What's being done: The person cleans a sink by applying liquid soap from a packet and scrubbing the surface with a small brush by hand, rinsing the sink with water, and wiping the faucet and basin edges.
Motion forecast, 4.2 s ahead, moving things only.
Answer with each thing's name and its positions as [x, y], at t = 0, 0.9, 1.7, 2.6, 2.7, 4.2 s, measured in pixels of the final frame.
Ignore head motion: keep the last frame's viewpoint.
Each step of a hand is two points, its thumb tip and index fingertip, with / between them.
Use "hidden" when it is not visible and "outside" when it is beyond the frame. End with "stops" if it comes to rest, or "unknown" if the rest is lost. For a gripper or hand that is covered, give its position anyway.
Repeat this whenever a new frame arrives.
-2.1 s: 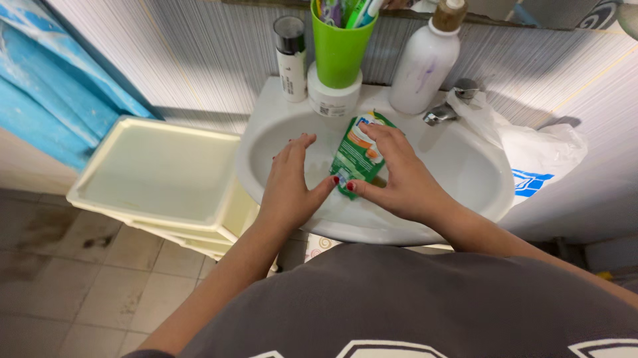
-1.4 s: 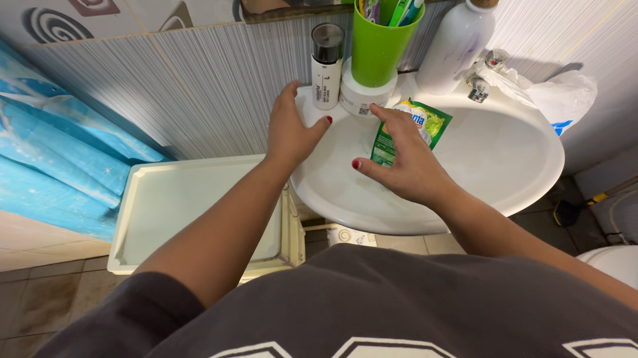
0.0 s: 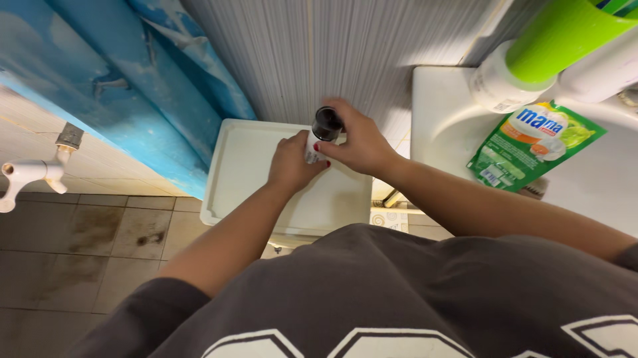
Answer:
small white bottle with black cap: [322, 132] [295, 125] stops
green cup with toothbrushes: [558, 38] [558, 38] [431, 56] [256, 132] [256, 126] [188, 138]
round white jar: [503, 85] [503, 85] [503, 85] [503, 85] [503, 85] [354, 143]
left hand: [327, 165]/[309, 140] [340, 152]/[325, 126] [395, 131]/[351, 72] [289, 147]/[245, 120] [290, 143]/[243, 114] [317, 185]/[312, 171]
right hand: [317, 146]/[322, 101] [423, 92]/[469, 68] [383, 100]/[432, 52] [334, 169]/[347, 125] [341, 165]/[353, 124] [350, 170]/[365, 128]

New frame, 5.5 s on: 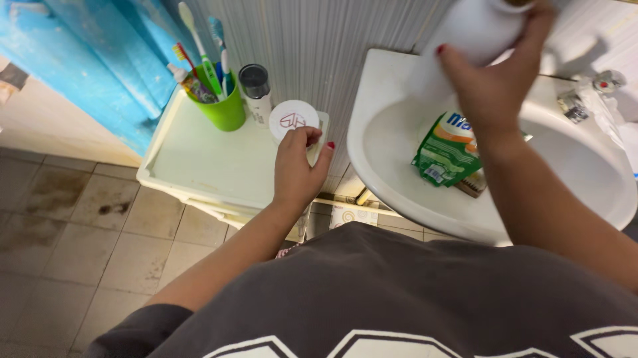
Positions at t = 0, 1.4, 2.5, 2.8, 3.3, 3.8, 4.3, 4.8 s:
white pump bottle: [474, 40] [127, 127] stops
white plastic bag with blue print: hidden hidden outside [634, 144] [614, 152] [514, 235] [512, 268] [619, 256]
left hand: [329, 148]/[318, 134] [245, 171]/[205, 166] [365, 125]/[360, 110] [365, 129]/[360, 114] [385, 146]/[383, 133] [409, 170]/[410, 155] [465, 183]/[465, 166] [475, 187]/[476, 163]
right hand: [451, 60]/[511, 8] [538, 124]/[584, 133] [594, 90]/[597, 91] [599, 60]/[605, 65] [628, 141]/[626, 143] [585, 200]/[591, 202] [577, 260]/[578, 261] outside

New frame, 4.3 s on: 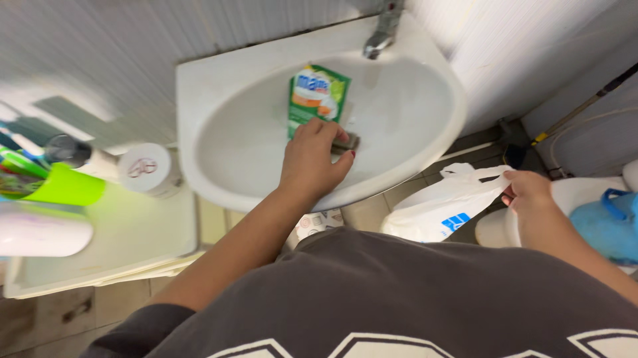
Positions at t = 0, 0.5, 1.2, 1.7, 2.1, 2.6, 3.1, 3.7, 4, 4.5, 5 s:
white plastic bag with blue print: [444, 209] [507, 161] [470, 174] stops
green Mama soap packet: [316, 99] [316, 99] [294, 124] [222, 139] [225, 139] [237, 135] [270, 121] [292, 111] [313, 107] [392, 176] [392, 176]
wooden scrub brush: [346, 143] [346, 143] [346, 143] [346, 143] [321, 158] [402, 53] [373, 79] stops
orange water dipper with blue handle: hidden hidden hidden hidden hidden hidden hidden hidden outside outside [613, 191]
left hand: [349, 157]/[341, 141] [367, 154]/[357, 132] [288, 147]/[270, 126] [241, 144]/[237, 153] [241, 144]/[239, 151] [248, 141]/[248, 146] [290, 146]/[288, 136] [302, 134]/[313, 143] [305, 134]/[303, 129] [504, 153]/[499, 123] [604, 232]/[588, 196]
right hand: [505, 171]/[507, 172] [566, 104]/[573, 103] [310, 116]/[315, 116] [295, 138]/[306, 117] [342, 168]/[340, 147] [396, 78]/[422, 47] [275, 153]/[272, 142] [301, 145]/[295, 143] [435, 118]/[443, 112] outside outside

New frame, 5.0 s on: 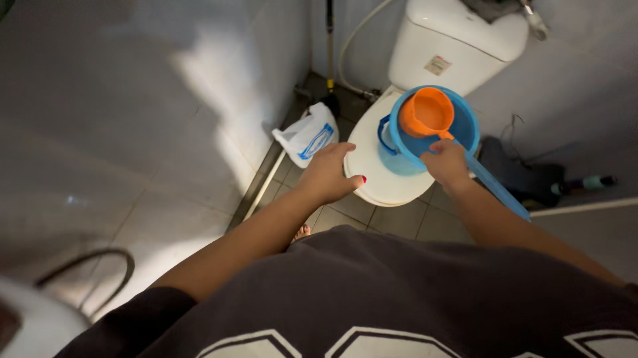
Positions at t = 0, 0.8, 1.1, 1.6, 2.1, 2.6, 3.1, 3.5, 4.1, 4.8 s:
green Mama soap packet: outside outside outside outside outside outside outside outside outside [50, 219]
orange water dipper with blue handle: [428, 113] [436, 116] [437, 119] [311, 80] [71, 72] outside outside outside outside outside
left hand: [361, 178]/[352, 143] [358, 153]/[350, 132] [379, 146]/[368, 123] [302, 155]/[276, 113] [8, 206]/outside outside outside outside outside outside
right hand: [422, 154]/[433, 145] [439, 161]/[451, 136] [466, 148]/[463, 128] [385, 113]/[365, 86] [158, 105]/[103, 75] [21, 157]/outside outside [10, 215]/outside [49, 236]/[73, 219] outside

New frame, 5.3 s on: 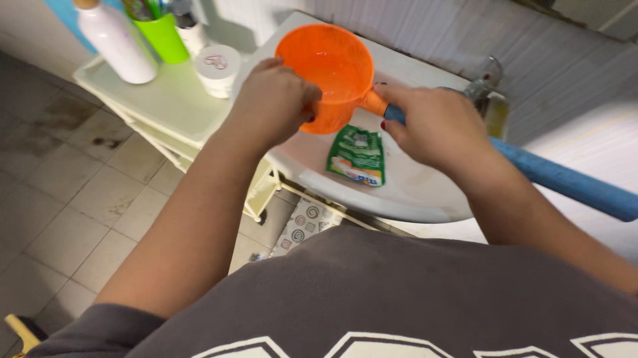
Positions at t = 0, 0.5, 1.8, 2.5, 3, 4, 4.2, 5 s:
green Mama soap packet: [357, 156] hidden [391, 167] [301, 54] [349, 67] [337, 108] [336, 112] [310, 95]
orange water dipper with blue handle: [325, 75] [112, 67] [115, 89] [90, 52] stops
left hand: [304, 112]/[307, 111] [178, 103]/[171, 96] [194, 106]/[200, 90] [290, 85]/[291, 67] [330, 85]/[336, 70] [336, 90]/[339, 74] [332, 87]/[333, 47] [302, 80]/[295, 66]
right hand: [387, 125]/[375, 91] [254, 116]/[239, 81] [365, 181]/[386, 178] [317, 8]/outside [359, 71]/[354, 65] [358, 88]/[357, 74] [357, 94]/[356, 88] [349, 114]/[353, 100]

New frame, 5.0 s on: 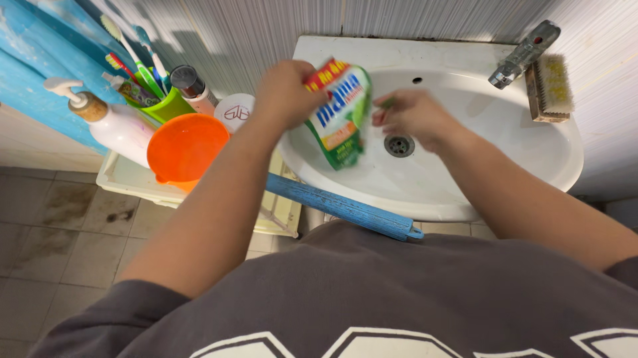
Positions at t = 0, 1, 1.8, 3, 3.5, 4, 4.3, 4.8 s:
green Mama soap packet: [338, 112] [326, 98] [337, 125] [356, 95] [349, 99] [293, 76] [285, 81] [279, 84]
left hand: [327, 100]/[316, 87] [315, 88]/[302, 79] [323, 117]/[326, 102] [345, 118]/[341, 114] [341, 120]/[342, 116] [291, 97]/[288, 95] [282, 98]/[281, 94] [279, 101]/[276, 101]
right hand: [377, 120]/[375, 104] [326, 171]/[323, 156] [384, 140]/[372, 114] [370, 87]/[360, 90] [371, 85]/[374, 78] [335, 91]/[354, 53] [393, 43]/[406, 63] [358, 79]/[367, 48]

